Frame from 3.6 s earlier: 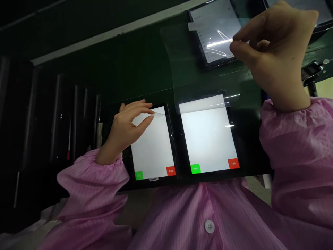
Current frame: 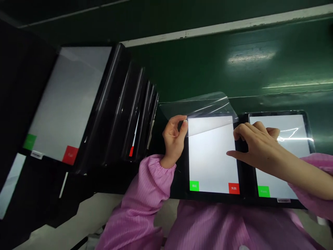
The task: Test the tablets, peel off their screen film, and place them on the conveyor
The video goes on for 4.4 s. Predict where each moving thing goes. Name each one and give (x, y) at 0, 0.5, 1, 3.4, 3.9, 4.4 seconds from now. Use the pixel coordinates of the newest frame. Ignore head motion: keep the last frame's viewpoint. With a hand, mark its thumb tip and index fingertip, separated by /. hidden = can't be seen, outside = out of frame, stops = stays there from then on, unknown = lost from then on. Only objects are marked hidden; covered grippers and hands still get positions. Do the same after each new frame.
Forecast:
clear screen film: (200, 111) (198, 111) (207, 117) (217, 168) stops
left hand: (186, 122)/(184, 119) (187, 122)/(185, 118) (193, 130)/(193, 125) (182, 171)/(186, 171) (183, 168)/(187, 168) (182, 167)/(186, 167)
right hand: (224, 144)/(233, 139) (219, 143)/(226, 140) (245, 114)/(250, 111) unknown

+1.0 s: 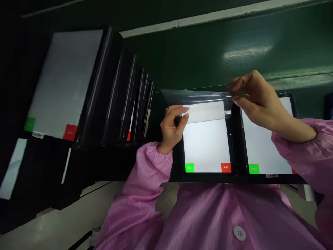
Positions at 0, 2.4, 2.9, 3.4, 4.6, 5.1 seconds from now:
clear screen film: (200, 103) (211, 151) (212, 151) (211, 148) (206, 138) (206, 138)
left hand: (187, 114)/(187, 110) (177, 154)/(181, 154) (178, 151)/(182, 151) (177, 150)/(181, 150) (185, 188)/(187, 168) (182, 171)/(187, 156)

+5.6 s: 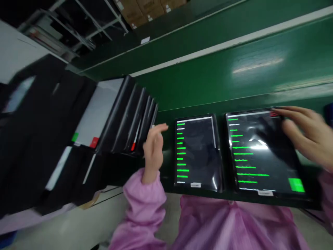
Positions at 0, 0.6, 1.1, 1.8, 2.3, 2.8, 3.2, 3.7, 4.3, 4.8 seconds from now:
black tablet with white test screen: (197, 152) (194, 155) (199, 159) (195, 155) (194, 155) (197, 156) stops
black tablet with white test screen: (263, 151) (260, 157) (260, 155) (260, 153) (261, 156) (257, 158) stops
left hand: (159, 134)/(166, 129) (179, 110)/(185, 115) (182, 112)/(189, 117) (181, 115)/(188, 117) (169, 115)/(172, 113) (177, 175)/(170, 161) (175, 172)/(170, 157) (186, 133)/(188, 128) (185, 133)/(187, 128) (189, 130)/(188, 125)
right hand: (277, 117)/(258, 113) (271, 93)/(250, 113) unknown

